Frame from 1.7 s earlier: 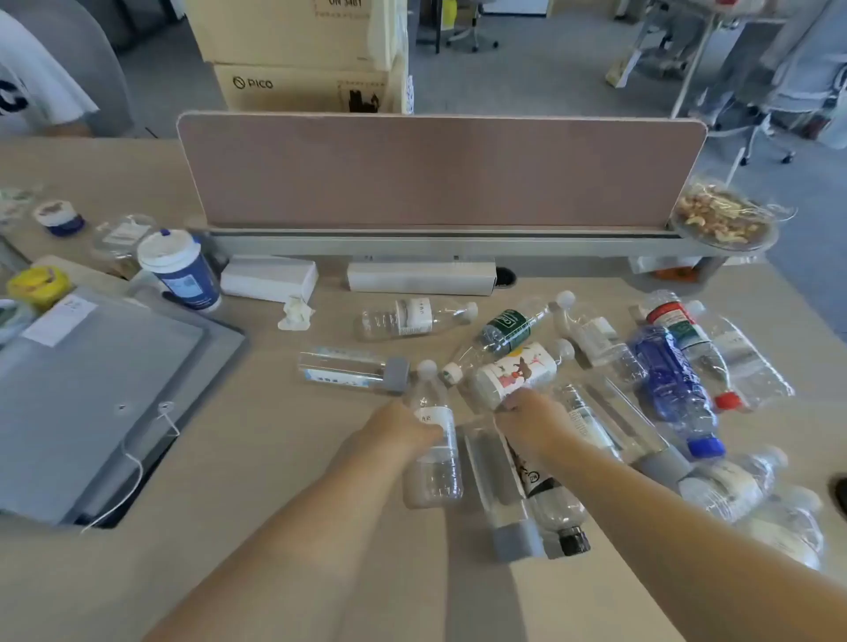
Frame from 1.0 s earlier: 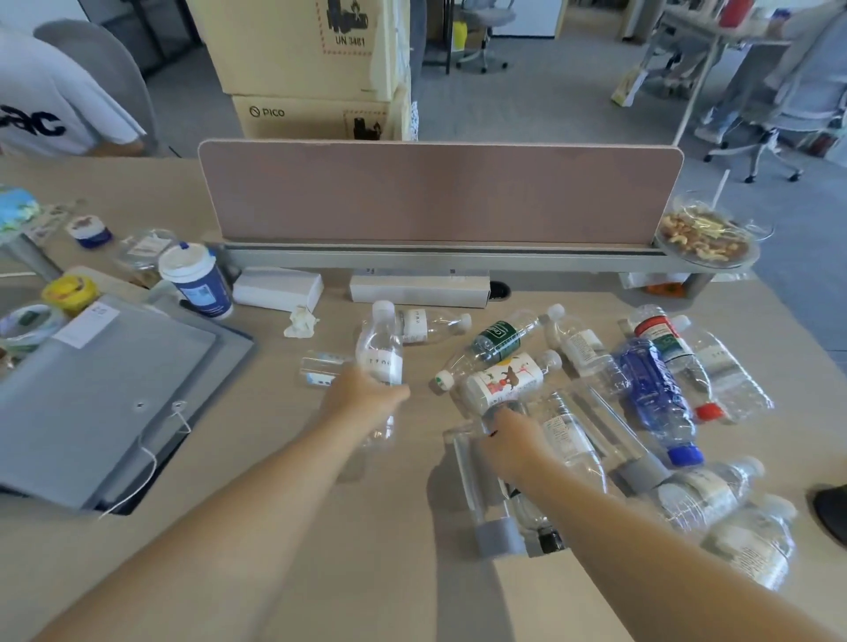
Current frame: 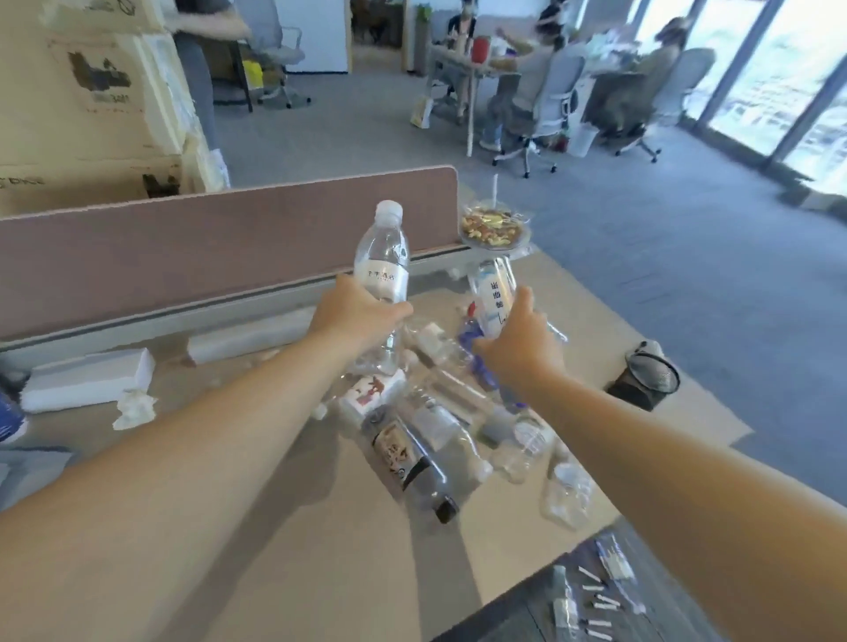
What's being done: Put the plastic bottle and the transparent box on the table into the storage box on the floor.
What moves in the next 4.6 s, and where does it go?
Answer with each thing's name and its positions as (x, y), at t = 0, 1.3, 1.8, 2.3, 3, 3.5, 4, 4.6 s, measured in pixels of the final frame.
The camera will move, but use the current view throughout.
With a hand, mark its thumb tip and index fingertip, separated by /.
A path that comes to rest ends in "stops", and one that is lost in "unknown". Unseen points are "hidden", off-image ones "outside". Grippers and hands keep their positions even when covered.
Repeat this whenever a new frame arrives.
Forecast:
clear water bottle with white label: (380, 285) outside outside outside stops
transparent box with gray lid: (500, 318) outside outside stops
clear water bottle with cream label: (569, 487) (569, 487) (569, 487) (569, 487) (569, 487) (569, 487) (576, 452) (697, 435)
clear water bottle with white label and red lettering: (524, 446) (524, 446) (524, 446) (524, 446) (524, 446) (524, 446) (524, 446) (562, 431)
left hand: (414, 304)/(389, 303) outside outside outside outside/(803, 432) (511, 438)/(468, 423) (495, 449)/(458, 427) (580, 445)/(548, 415)
right hand: (474, 337)/(510, 294) outside outside outside outside (596, 453)/(597, 450) (551, 452)/(593, 435) (675, 440)/(704, 421)

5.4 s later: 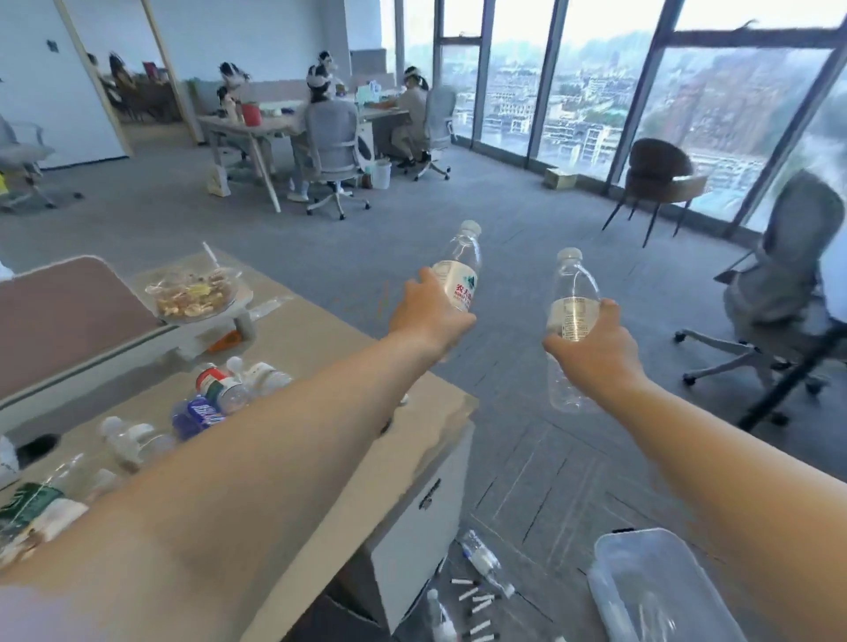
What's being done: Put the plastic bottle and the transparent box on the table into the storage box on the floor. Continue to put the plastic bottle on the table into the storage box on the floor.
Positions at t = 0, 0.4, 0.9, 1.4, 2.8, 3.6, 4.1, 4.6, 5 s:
clear water bottle with cream label: (573, 328) outside outside (773, 611) hidden hidden hidden hidden hidden
clear water bottle with white label and red lettering: (451, 289) (747, 491) (689, 569) (699, 581) hidden hidden hidden hidden hidden
black-capped bottle with brown label: (55, 628) (55, 628) (55, 628) (55, 628) (55, 628) (81, 622) outside outside (309, 348)
clear white-capped water bottle: (156, 548) (156, 548) (156, 548) (156, 548) (156, 548) (156, 548) (133, 540) (149, 489) (434, 344)
left hand: (469, 316)/(434, 285) (771, 520)/(718, 488) (717, 595)/(675, 566) (735, 612)/(687, 579) (175, 443)/(121, 424) (134, 588)/(116, 613) outside (10, 528)/outside (355, 342)/(328, 342)
right hand: (549, 330)/(595, 299) outside outside outside (267, 423)/(282, 406) (135, 491)/(173, 470) (96, 566)/(126, 518) (106, 515)/(159, 466) (410, 356)/(443, 339)

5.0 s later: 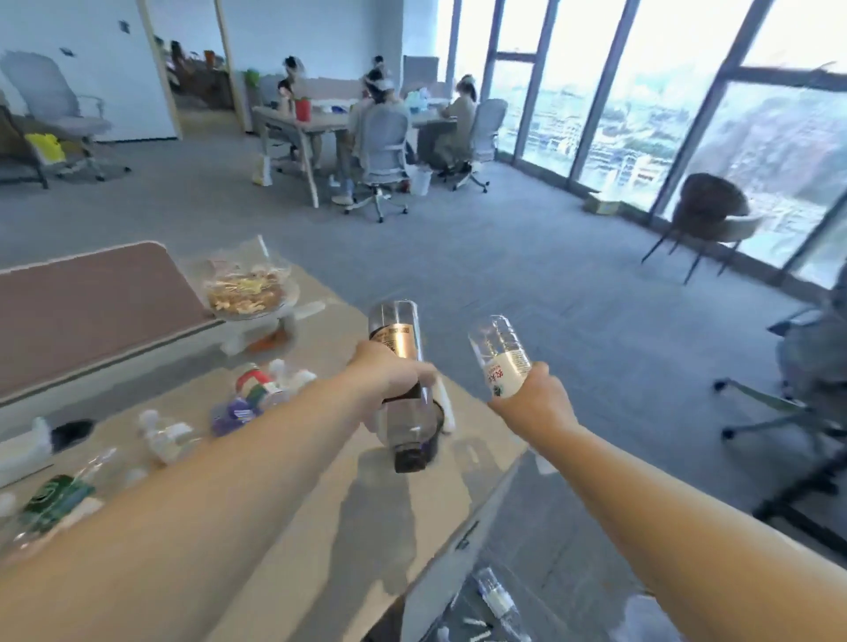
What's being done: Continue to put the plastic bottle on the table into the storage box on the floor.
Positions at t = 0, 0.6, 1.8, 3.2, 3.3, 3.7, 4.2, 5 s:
black-capped bottle with brown label: (402, 384) outside outside stops
clear white-capped water bottle: (511, 383) outside outside hidden hidden hidden hidden hidden
transparent box with gray lid: hidden hidden hidden (211, 517) (210, 529) (227, 507) (258, 448) (288, 489)
bottle with white illustrated label: (79, 532) (79, 532) (79, 532) (79, 532) (79, 532) (88, 527) (117, 524) (164, 556)
left hand: (442, 378)/(402, 369) outside/(759, 606) outside/(781, 582) (64, 563)/(4, 570) (53, 569)/outside (69, 550)/(47, 534) (109, 574)/(68, 529) (139, 594)/(93, 572)
right hand: (491, 396)/(526, 380) outside outside (197, 535)/(230, 502) (205, 553)/(231, 516) (215, 552)/(241, 523) (249, 503)/(268, 465) (281, 541)/(300, 503)

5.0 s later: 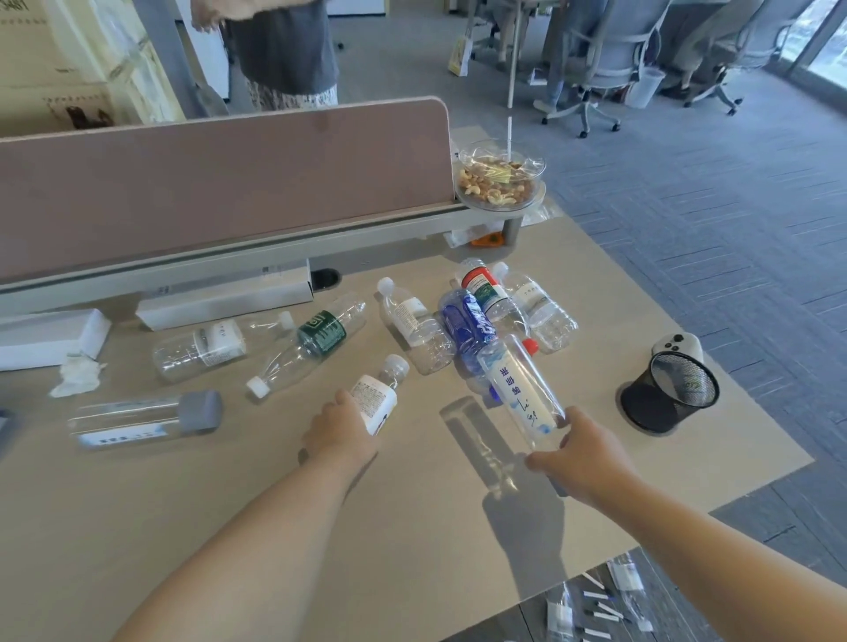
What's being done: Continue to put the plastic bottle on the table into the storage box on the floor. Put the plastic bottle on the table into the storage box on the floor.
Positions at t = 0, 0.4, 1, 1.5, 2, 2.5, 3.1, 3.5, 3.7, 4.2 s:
transparent box with gray lid: (528, 404) (613, 345) outside outside outside stops
bottle with white illustrated label: (367, 406) (422, 274) outside outside outside outside stops
clear bottle with green label: (315, 342) (315, 342) (315, 342) (315, 342) (315, 342) (315, 342) (315, 342) (315, 342) (323, 343) (344, 348)
left hand: (374, 438)/(342, 405) (457, 313)/(404, 275) outside outside outside outside outside (615, 339)/(541, 310) (411, 348)/(340, 326) (330, 363)/(298, 348)
right hand: (528, 456)/(551, 426) (609, 406)/(640, 383) outside outside outside outside outside outside (599, 367)/(598, 357) (417, 393)/(426, 381)

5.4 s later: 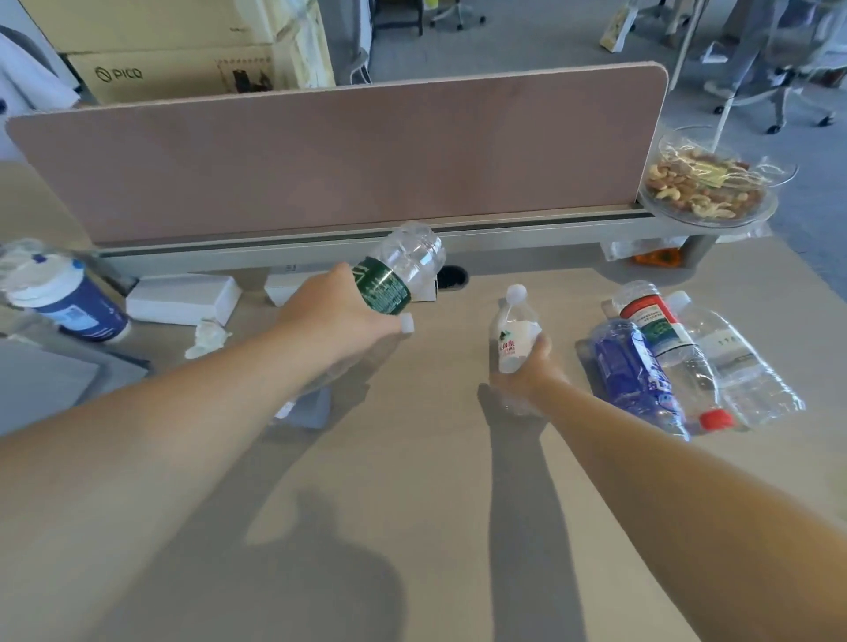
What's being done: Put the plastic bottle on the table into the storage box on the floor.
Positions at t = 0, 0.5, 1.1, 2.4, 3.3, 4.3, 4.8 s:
clear bottle with green label: (375, 291) (453, 276) outside outside outside stops
small clear bottle with white label: (516, 344) (534, 332) outside outside stops
blue drink bottle: (635, 379) (635, 379) (635, 379) (635, 379) (635, 379) (635, 379) (616, 387)
left hand: (405, 319)/(362, 295) (488, 317)/(448, 290) unknown
right hand: (499, 377)/(538, 339) (543, 387)/(581, 322) unknown

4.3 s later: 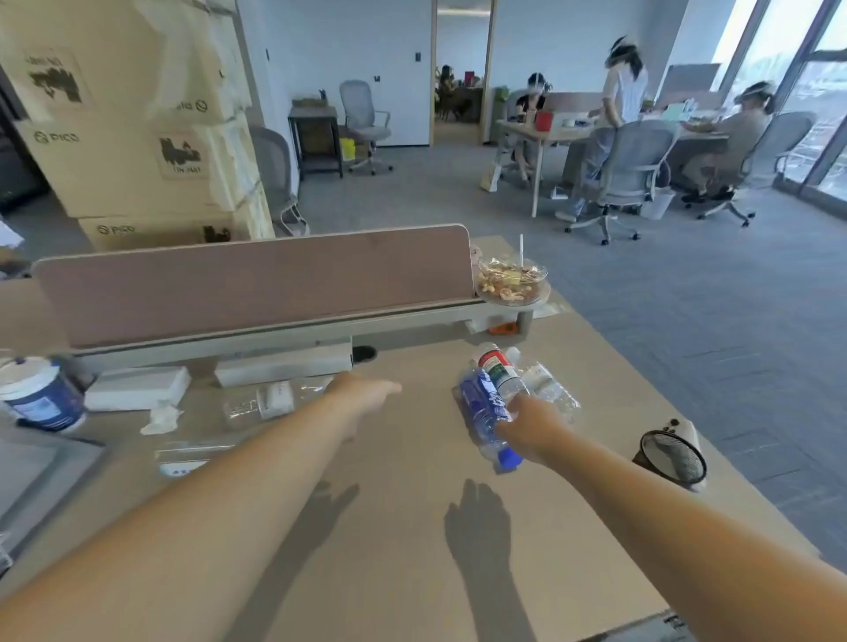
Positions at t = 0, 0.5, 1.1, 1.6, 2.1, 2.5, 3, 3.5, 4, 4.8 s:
blue drink bottle: (487, 414) (482, 416) (546, 378) (638, 424) (611, 429) (727, 415) outside outside outside outside
red-capped bottle with red and green label: (503, 376) (503, 376) (503, 376) (501, 392) (497, 414) (637, 370) outside outside outside outside
left hand: (403, 385)/(374, 391) (390, 413)/(364, 422) (471, 368)/(450, 374) (525, 401)/(495, 398) (520, 430)/(490, 417) (663, 390)/(604, 370) outside outside outside outside
right hand: (503, 420)/(508, 413) (466, 424)/(486, 403) (532, 381)/(550, 356) (616, 413)/(643, 391) (608, 428)/(629, 402) (777, 441)/(807, 399) outside unknown

